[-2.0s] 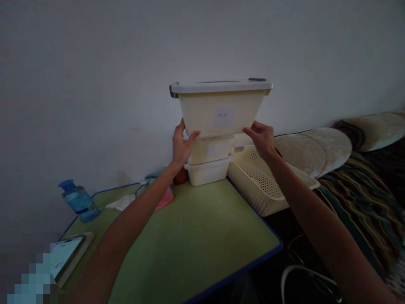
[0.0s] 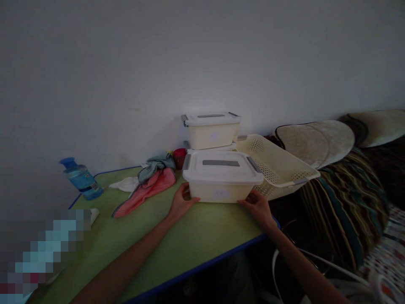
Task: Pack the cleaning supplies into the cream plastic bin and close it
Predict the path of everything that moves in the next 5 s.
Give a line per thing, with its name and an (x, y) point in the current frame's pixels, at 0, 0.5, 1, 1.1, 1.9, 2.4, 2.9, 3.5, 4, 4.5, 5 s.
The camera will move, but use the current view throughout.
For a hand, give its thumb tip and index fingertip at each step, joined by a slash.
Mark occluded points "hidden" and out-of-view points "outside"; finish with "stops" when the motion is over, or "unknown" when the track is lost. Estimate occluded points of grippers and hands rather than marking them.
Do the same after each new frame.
left hand: (200, 196)/(192, 185) (199, 201)/(190, 183) (198, 204)/(189, 181) (199, 204)/(189, 181) (176, 168)/(177, 164) (192, 167)/(184, 154) (192, 168)/(183, 153) (190, 167)/(183, 154) (190, 168)/(184, 153) (188, 168)/(183, 153) (186, 169)/(182, 153)
right hand: (238, 200)/(243, 192) (237, 203)/(240, 193) (236, 201)/(233, 186) (236, 200)/(233, 185) unknown

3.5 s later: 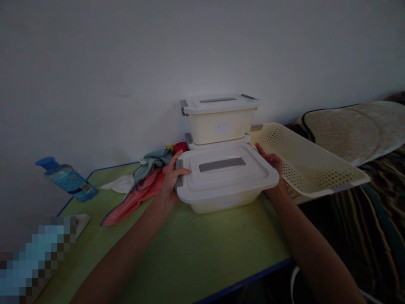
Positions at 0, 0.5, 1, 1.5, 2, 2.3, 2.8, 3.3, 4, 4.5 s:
cream plastic bin: (226, 194) (226, 194) (226, 194) (226, 194) (226, 193) (226, 193) (226, 193) (226, 186) stops
left hand: (190, 170)/(182, 150) (190, 170)/(183, 150) (186, 171)/(182, 150) (185, 171)/(180, 150) (178, 174)/(181, 168) (179, 173)/(182, 169) (179, 173)/(181, 168) (177, 173)/(180, 165) (172, 169)/(180, 156) (170, 164)/(179, 152)
right hand: (264, 152)/(251, 142) (258, 157)/(250, 145) (259, 157)/(251, 146) (260, 157)/(254, 147) (259, 157)/(254, 148) (258, 156)/(253, 148) (258, 155)/(251, 146) (262, 152)/(256, 148) (269, 183)/(271, 169) (268, 183)/(272, 166)

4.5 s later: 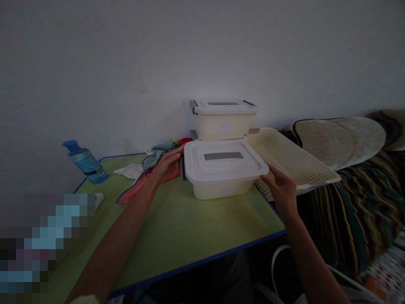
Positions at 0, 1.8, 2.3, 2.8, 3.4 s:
white bin lid with grey handle: (224, 158) (225, 103) stops
right hand: (260, 174)/(264, 162) (256, 107)/(258, 103) (254, 105)/(257, 103) (255, 104)/(257, 103) (259, 116)/(260, 115)

